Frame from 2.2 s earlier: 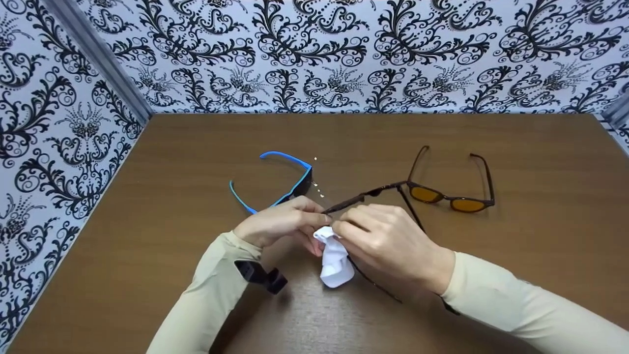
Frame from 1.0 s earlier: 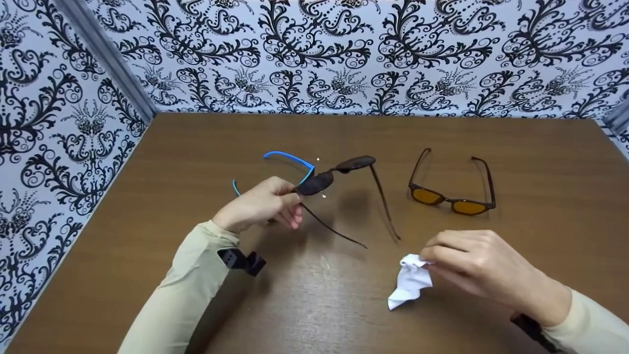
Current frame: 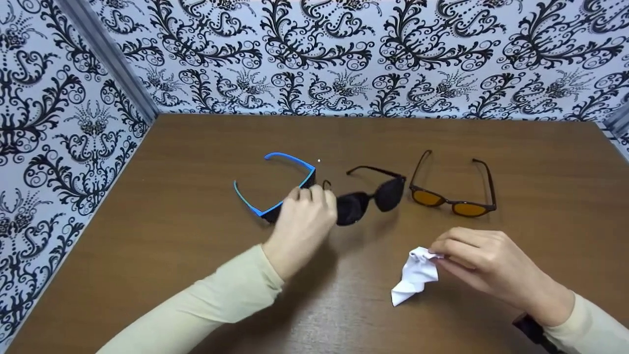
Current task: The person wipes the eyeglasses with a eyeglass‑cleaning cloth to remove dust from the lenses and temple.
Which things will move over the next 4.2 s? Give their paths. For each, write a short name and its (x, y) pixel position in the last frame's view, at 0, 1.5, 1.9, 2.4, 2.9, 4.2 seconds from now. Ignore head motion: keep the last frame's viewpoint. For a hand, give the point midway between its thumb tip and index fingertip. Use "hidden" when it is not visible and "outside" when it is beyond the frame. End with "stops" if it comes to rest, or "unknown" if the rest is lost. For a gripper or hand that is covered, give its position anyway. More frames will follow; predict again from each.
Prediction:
white cleaning cloth: (416, 274) (451, 213) (467, 208) (477, 208) (482, 207) (437, 206)
dark-framed sunglasses with black lenses: (371, 198) (363, 197) (359, 193) stops
dark-framed glasses with amber lenses: (449, 202) (449, 202) (449, 202) (449, 202) (450, 208) (440, 172)
left hand: (320, 201) (347, 181) (402, 189) (417, 195) (418, 210) (408, 216)
right hand: (434, 261) (474, 204) (496, 198) (506, 199) (512, 199) (454, 178)

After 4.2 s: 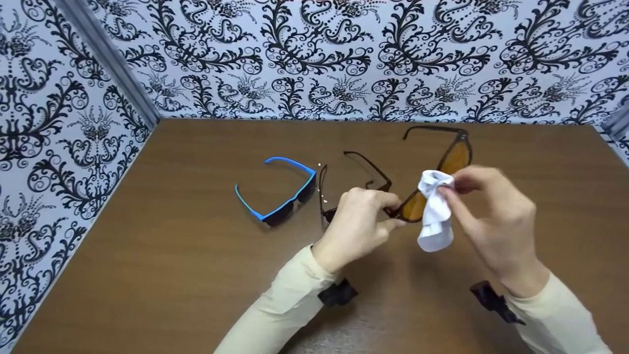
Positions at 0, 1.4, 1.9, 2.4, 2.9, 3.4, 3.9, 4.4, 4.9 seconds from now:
white cleaning cloth: (435, 209) (424, 201) (413, 203) (399, 215) (395, 225) (407, 222) (433, 222) (449, 205) (425, 230)
dark-framed glasses with amber lenses: (435, 177) (414, 173) (414, 173) (420, 182) (417, 182) (421, 200) (402, 197) (407, 209) (393, 208)
left hand: (407, 219) (387, 217) (384, 219) (379, 223) (374, 222) (377, 234) (362, 230) (352, 237) (349, 236)
right hand: (452, 182) (419, 202) (416, 206) (405, 217) (400, 220) (411, 215) (434, 205) (456, 183) (425, 204)

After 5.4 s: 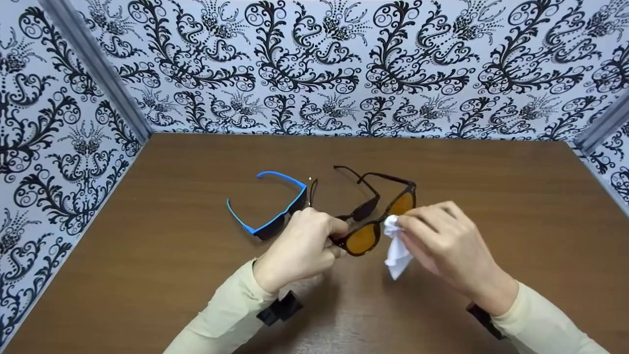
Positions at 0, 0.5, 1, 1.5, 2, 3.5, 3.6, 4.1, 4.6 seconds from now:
white cleaning cloth: (397, 248) (401, 241) (420, 230) (427, 235) (418, 240) (400, 252) (401, 252) (401, 247) (402, 243)
dark-framed glasses with amber lenses: (381, 220) (386, 222) (393, 230) (392, 230) (392, 231) (417, 206) (417, 205) (420, 201) (410, 197)
left hand: (339, 251) (341, 252) (345, 257) (341, 259) (339, 260) (378, 254) (376, 253) (371, 240) (367, 234)
right hand: (401, 227) (403, 222) (420, 214) (432, 212) (428, 222) (426, 246) (429, 245) (428, 244) (419, 235)

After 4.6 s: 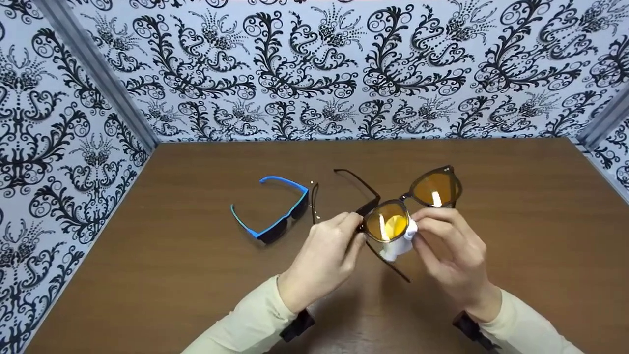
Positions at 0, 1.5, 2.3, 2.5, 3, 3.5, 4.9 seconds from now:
white cleaning cloth: (398, 241) (384, 247) (378, 259) (387, 274) (393, 271) (394, 272) (389, 268)
dark-framed glasses with amber lenses: (406, 197) (394, 210) (403, 222) (402, 227) (411, 228) (416, 230) (415, 237)
left hand: (365, 234) (363, 254) (371, 261) (373, 266) (385, 267) (389, 271) (383, 278)
right hand: (415, 232) (383, 223) (377, 245) (385, 249) (392, 251) stops

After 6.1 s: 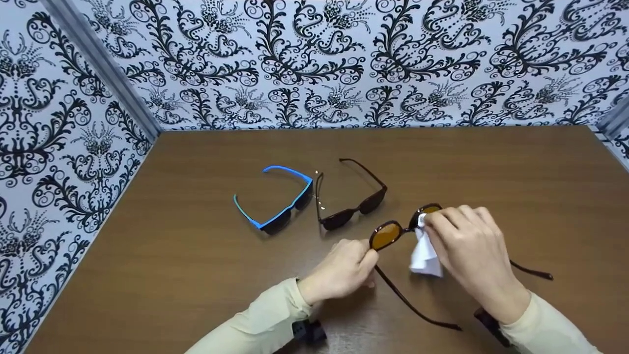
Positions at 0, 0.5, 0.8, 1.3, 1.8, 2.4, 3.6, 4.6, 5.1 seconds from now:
white cleaning cloth: (425, 251) (427, 247) (442, 241) (441, 252) (434, 251) (430, 246) (458, 221) (456, 237) (443, 230)
dark-framed glasses with amber lenses: (406, 229) (408, 228) (409, 229) (411, 229) (413, 226) (415, 223) (417, 217) (410, 216) (407, 212)
left hand: (375, 263) (378, 265) (380, 266) (380, 267) (380, 262) (379, 260) (382, 256) (374, 252) (373, 249)
right hand: (428, 224) (431, 222) (446, 213) (441, 221) (438, 224) (437, 218) (453, 193) (457, 200) (434, 203)

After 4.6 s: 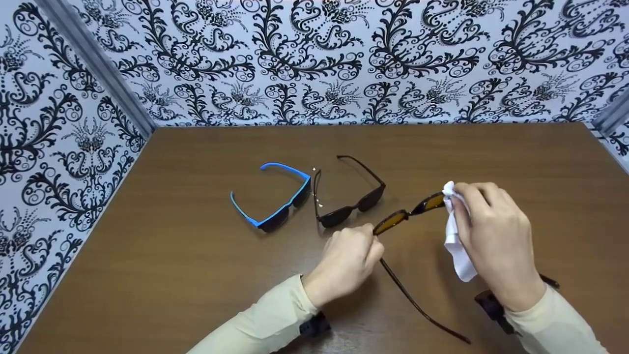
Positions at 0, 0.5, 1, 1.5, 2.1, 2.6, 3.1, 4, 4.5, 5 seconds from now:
white cleaning cloth: (456, 234) (443, 228) (426, 241) (374, 228) (411, 234) (433, 232) (488, 203) (428, 228) (421, 210) (416, 207)
dark-framed glasses with amber lenses: (410, 213) (407, 209) (408, 208) (412, 215) (408, 213) (387, 196) (361, 182) (344, 173) (373, 191) (372, 189)
left hand: (374, 250) (372, 247) (373, 245) (381, 249) (373, 245) (352, 232) (328, 219) (315, 207) (330, 220) (329, 217)
right hand: (457, 197) (435, 200) (412, 210) (379, 239) (406, 214) (430, 209) (515, 179) (444, 219) (431, 199) (428, 201)

